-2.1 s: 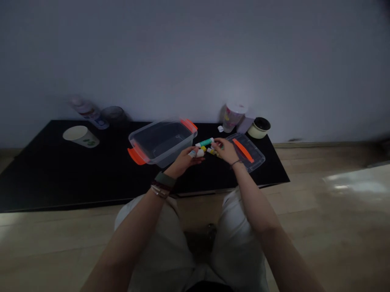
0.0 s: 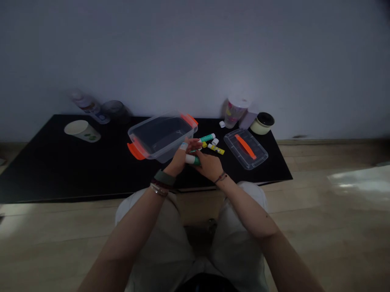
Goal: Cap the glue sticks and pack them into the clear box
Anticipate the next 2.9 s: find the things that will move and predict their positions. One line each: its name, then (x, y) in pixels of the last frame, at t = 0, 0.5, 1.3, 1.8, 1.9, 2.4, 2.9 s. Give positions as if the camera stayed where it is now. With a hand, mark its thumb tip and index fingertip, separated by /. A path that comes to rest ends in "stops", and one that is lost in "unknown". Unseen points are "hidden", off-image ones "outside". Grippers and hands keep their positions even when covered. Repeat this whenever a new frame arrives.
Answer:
green glue stick: (197, 161) (199, 163) (203, 158) (207, 156) (208, 158) (206, 156) (207, 166)
white glue stick cap: (190, 160) (194, 161) (197, 153) (202, 149) stops
left hand: (190, 137)/(200, 142) (198, 137)/(209, 143) (196, 135)/(206, 138) (207, 151)/(207, 145) (206, 152)/(208, 146) (206, 152)/(207, 143) (203, 152)/(209, 145)
right hand: (192, 165)/(195, 156) (199, 164)/(200, 160) (197, 159)/(200, 156) (196, 160)/(202, 162) (195, 165)/(203, 166) (195, 158)/(202, 160) (192, 165)/(199, 165)

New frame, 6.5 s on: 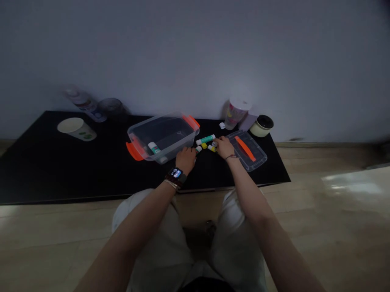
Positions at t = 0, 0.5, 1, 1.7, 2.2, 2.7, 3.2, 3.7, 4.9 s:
green glue stick: (197, 151) (204, 156) (206, 155) (203, 150) (207, 155) (200, 159) (197, 163) (199, 163) (206, 153)
white glue stick cap: (214, 144) (220, 138) (219, 144) (210, 138) (202, 141) (191, 157) (191, 163) (193, 161) (202, 146)
left hand: (195, 157)/(196, 154) (207, 154)/(208, 148) (210, 156)/(211, 150) (206, 149)/(199, 139) (190, 138)/(193, 137) (188, 134)/(200, 139) (194, 136)/(204, 143) (194, 134)/(205, 142) (207, 147)/(206, 141)
right hand: (218, 145)/(213, 141) (219, 140)/(219, 136) (214, 145)/(213, 142) (201, 148)/(201, 146) (200, 150)/(198, 148) (195, 163)/(194, 154) (198, 163)/(197, 159) (197, 166)/(198, 161) (197, 157)/(202, 159)

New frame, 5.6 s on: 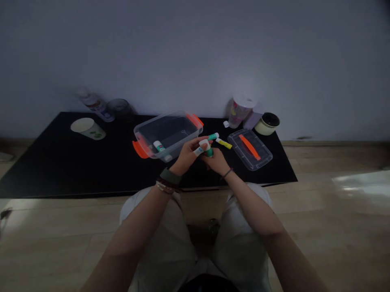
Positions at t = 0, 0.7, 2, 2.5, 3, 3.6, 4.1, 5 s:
green glue stick: (209, 155) (209, 159) (169, 149) (168, 148) stops
green glue stick: (211, 137) (211, 137) (211, 137) (211, 137) (207, 138) (209, 129) (202, 145) (203, 145)
white glue stick cap: (205, 144) (205, 144) hidden hidden (163, 139) stops
left hand: (209, 144)/(210, 139) (209, 147)/(213, 140) (168, 143)/(166, 138) (186, 128)/(186, 124) (201, 153)/(202, 149) (202, 150)/(200, 143) (208, 139)/(210, 147) (213, 143)/(210, 148)

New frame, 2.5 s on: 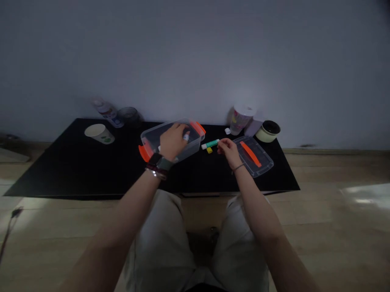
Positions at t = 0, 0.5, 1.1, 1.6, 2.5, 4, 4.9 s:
green glue stick: (211, 144) (208, 145) (211, 136) (203, 151) (203, 151) (196, 145) (200, 162)
white glue stick cap: (228, 131) (228, 131) (228, 131) (228, 131) hidden (199, 133) (196, 163)
left hand: (188, 135)/(188, 130) (203, 159)/(204, 154) (203, 156)/(202, 149) (209, 145)/(211, 153) (213, 149)/(211, 154) (199, 139)/(205, 143) (197, 140)/(205, 144)
right hand: (217, 142)/(219, 143) (215, 145)/(211, 141) (216, 138)/(215, 135) (204, 155)/(207, 154) (224, 137)/(224, 134) (207, 143)/(209, 136) (202, 164)/(201, 161)

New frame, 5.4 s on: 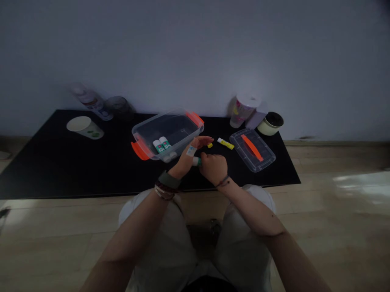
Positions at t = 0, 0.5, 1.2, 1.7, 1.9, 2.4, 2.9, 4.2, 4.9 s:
green glue stick: (200, 162) (210, 152) (211, 162) (210, 154) (211, 162) (209, 154) (198, 141) (173, 144) hidden
white glue stick cap: (195, 161) (204, 147) (207, 147) (205, 145) (206, 148) (205, 145) (188, 128) hidden hidden
left hand: (201, 138)/(211, 144) (202, 137)/(205, 136) (207, 145)/(213, 142) (208, 145)/(211, 140) (206, 148)/(213, 143) (209, 146)/(211, 141) (193, 129)/(189, 122) (175, 139)/(170, 138) (200, 127)/(200, 122)
right hand: (202, 162)/(202, 161) (204, 155)/(208, 152) (197, 165)/(205, 163) (199, 161)/(206, 163) (198, 168)/(205, 165) (197, 161)/(205, 163) (201, 145)/(198, 144) (216, 130)/(207, 140) (223, 127)/(220, 134)

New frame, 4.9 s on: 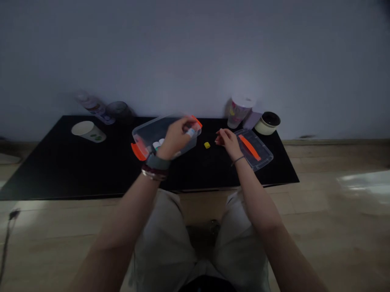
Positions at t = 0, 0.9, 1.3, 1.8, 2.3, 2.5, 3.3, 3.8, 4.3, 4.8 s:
yellow glue stick: (222, 144) (222, 144) (219, 141) (209, 145) (206, 147) (205, 148) (197, 158) (197, 157) (207, 148) (206, 149)
yellow glue stick cap: (207, 145) (205, 147) (201, 145) (199, 143) (201, 145) (200, 145) (194, 157) (194, 156) (203, 144) (204, 142)
left hand: (195, 128)/(195, 123) (206, 143)/(205, 149) (201, 141)/(205, 148) (198, 142)/(201, 145) (201, 143)/(203, 148) (195, 138)/(203, 145) (196, 134)/(208, 139) (195, 132)/(206, 136) (209, 145)/(209, 142) (205, 142)/(207, 140)
right hand: (218, 128)/(216, 135) (201, 148)/(204, 140) (219, 146)/(220, 142) (208, 148)/(208, 143) (208, 151)/(206, 147) (206, 153)/(206, 147) (201, 158)/(201, 156) (198, 160)/(200, 156) (201, 152)/(204, 154) (195, 153)/(205, 156)

